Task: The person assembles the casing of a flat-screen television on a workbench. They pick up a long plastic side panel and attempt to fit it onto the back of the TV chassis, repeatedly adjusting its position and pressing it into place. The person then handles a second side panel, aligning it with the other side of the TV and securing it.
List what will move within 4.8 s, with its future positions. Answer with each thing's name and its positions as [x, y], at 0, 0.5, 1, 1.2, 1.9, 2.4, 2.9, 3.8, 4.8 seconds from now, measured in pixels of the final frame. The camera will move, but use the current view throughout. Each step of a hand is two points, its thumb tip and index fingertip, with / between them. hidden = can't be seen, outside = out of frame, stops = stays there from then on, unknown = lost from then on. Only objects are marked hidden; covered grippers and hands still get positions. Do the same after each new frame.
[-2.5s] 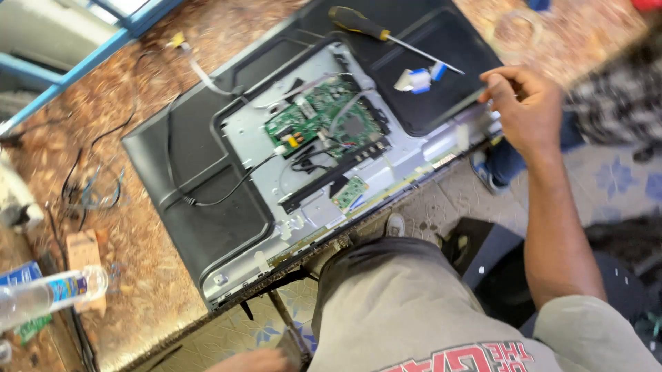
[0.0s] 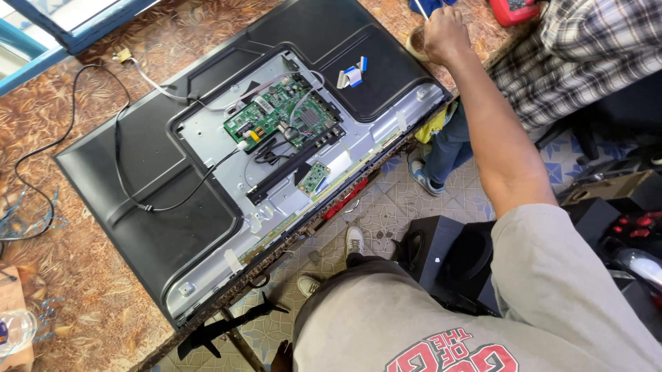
yellow and black screwdriver: [422, 10] hidden hidden hidden [440, 72] [440, 72] [440, 72] [440, 72] hidden
right hand: [425, 21]/[433, 24] [426, 43]/[427, 26] [420, 179]/[413, 177] [394, 235]/[387, 224] [407, 327]/[396, 322] [372, 361]/[382, 354] [365, 367]/[371, 360] [398, 359]/[389, 361] [398, 270]/[399, 272]

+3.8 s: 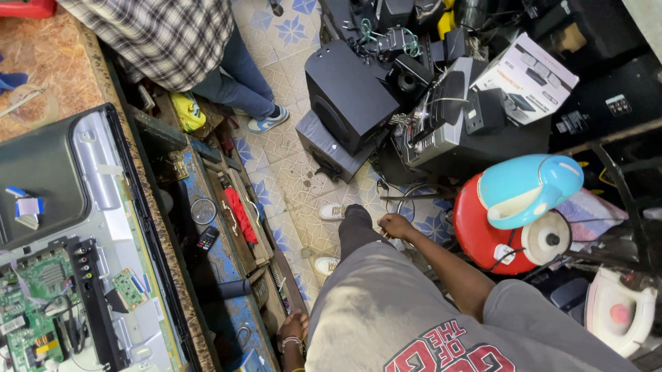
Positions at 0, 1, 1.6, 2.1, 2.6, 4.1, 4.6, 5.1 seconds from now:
long dark grey plastic TV panel with speaker grilles and feet: [326, 350] [326, 350] [326, 350] [336, 345] [325, 308] [294, 190] [45, 199] [157, 224]
left hand: [297, 312]/[303, 310] [391, 320]/[398, 317] outside [357, 354]/[353, 357] outside/[357, 369] outside outside outside
right hand: [378, 219]/[378, 228] [312, 184]/[316, 183] [302, 200]/[304, 200] [362, 185]/[359, 180] [310, 189]/[310, 186] outside/[251, 21] unknown

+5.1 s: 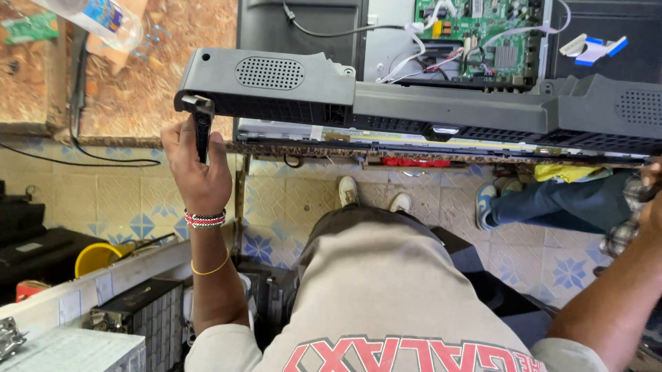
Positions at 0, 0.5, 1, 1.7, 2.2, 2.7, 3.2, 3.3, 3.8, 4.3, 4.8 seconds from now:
long dark grey plastic TV panel with speaker grilles and feet: [447, 109] [432, 129] [437, 133] [438, 130] [437, 136] [441, 137] [449, 139] [450, 139] [443, 137] [448, 134] [451, 140]
left hand: [212, 133]/[201, 108] [238, 150]/[218, 140] [253, 150]/[232, 142] [253, 150]/[238, 133] [251, 154]/[225, 137] [251, 154]/[217, 142] [254, 154]/[218, 139] [255, 155]/[220, 141] [258, 150]/[221, 134] [270, 149]/[235, 125] [283, 157]/[261, 126]
right hand: outside/[654, 165] [607, 163]/outside [602, 161]/outside [602, 160]/[653, 141] [605, 165]/[637, 160] [608, 170]/[604, 175] [619, 172]/[612, 172] [620, 174]/[612, 173] [599, 166]/outside [607, 162]/outside [612, 165]/outside

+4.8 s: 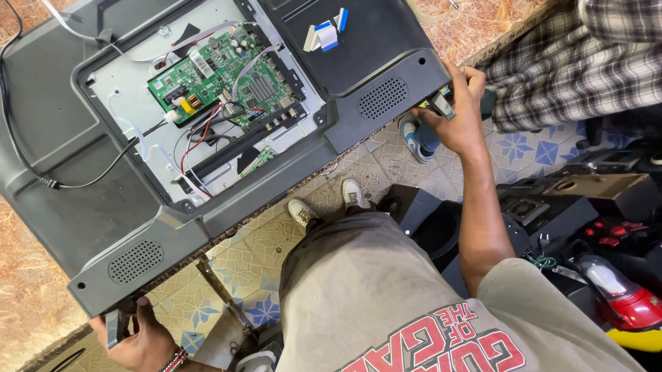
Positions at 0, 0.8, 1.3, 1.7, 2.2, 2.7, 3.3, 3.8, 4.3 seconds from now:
long dark grey plastic TV panel with speaker grilles and feet: [269, 183] [270, 179] [271, 192] [267, 202] [266, 202] [238, 238] [186, 243] [186, 241] [185, 247]
left hand: [141, 299]/[93, 296] [140, 302]/[92, 298] [142, 308]/[87, 329] [184, 339]/[166, 349] [197, 271]/[198, 259] [177, 284]/[192, 269] [166, 291]/[178, 275] [169, 288]/[181, 277] [168, 293]/[178, 288]
right hand: [410, 108]/[443, 60] [415, 107]/[442, 59] [426, 128]/[465, 64] [441, 121]/[445, 113] [238, 252]/[195, 239] [170, 306]/[110, 285] [162, 296]/[101, 294] [165, 297]/[105, 294] [170, 290]/[112, 290]

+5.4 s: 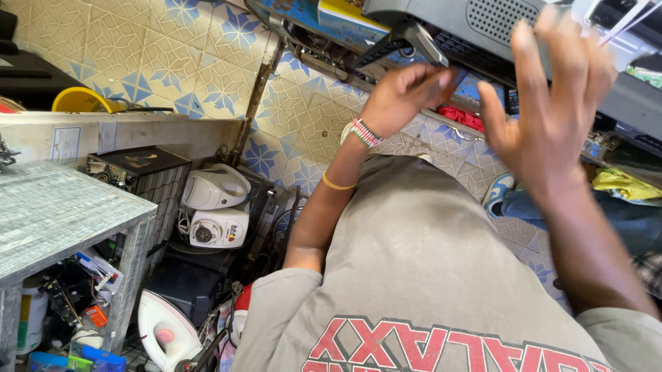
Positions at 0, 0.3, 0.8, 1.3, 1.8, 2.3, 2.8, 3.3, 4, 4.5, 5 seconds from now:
long dark grey plastic TV panel with speaker grilles and feet: [633, 101] [633, 101] outside outside [656, 106] [647, 113] [647, 113] [595, 91] [605, 98] [606, 98] [614, 103]
left hand: [446, 79]/[445, 91] [360, 28]/[351, 12] [391, 25]/outside [386, 25]/outside [390, 26]/outside [406, 20]/outside outside outside outside outside unknown
right hand: [476, 83]/[510, 42] [495, 91]/[443, 86] [538, 40]/[467, 52] [532, 40]/[480, 44] [534, 44]/[478, 45] [558, 136]/[539, 121] outside outside outside outside outside

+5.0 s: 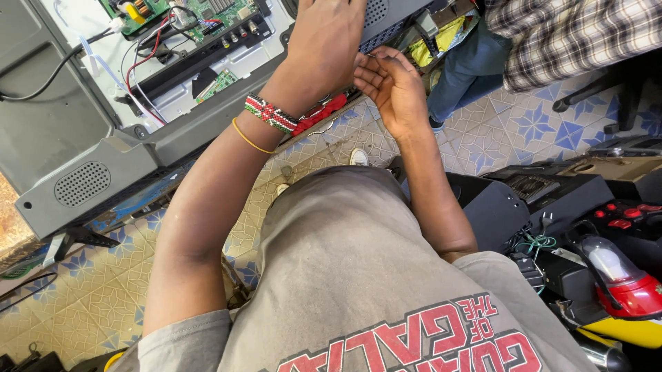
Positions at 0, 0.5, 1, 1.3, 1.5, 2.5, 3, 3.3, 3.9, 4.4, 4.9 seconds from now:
long dark grey plastic TV panel with speaker grilles and feet: [219, 116] [224, 114] [231, 109] [236, 113] [232, 114] [222, 118] [170, 159] [185, 158] [199, 129] [206, 132] [209, 127]
right hand: [378, 56]/[377, 56] [382, 57]/[376, 53] [370, 47]/[371, 60] [348, 61]/[337, 86] [343, 60]/[326, 91] [302, 105]/[289, 23] [128, 232]/[53, 191] [130, 205]/[71, 166] [144, 188]/[83, 154] [143, 190]/[76, 161] [135, 70]/[171, 63]

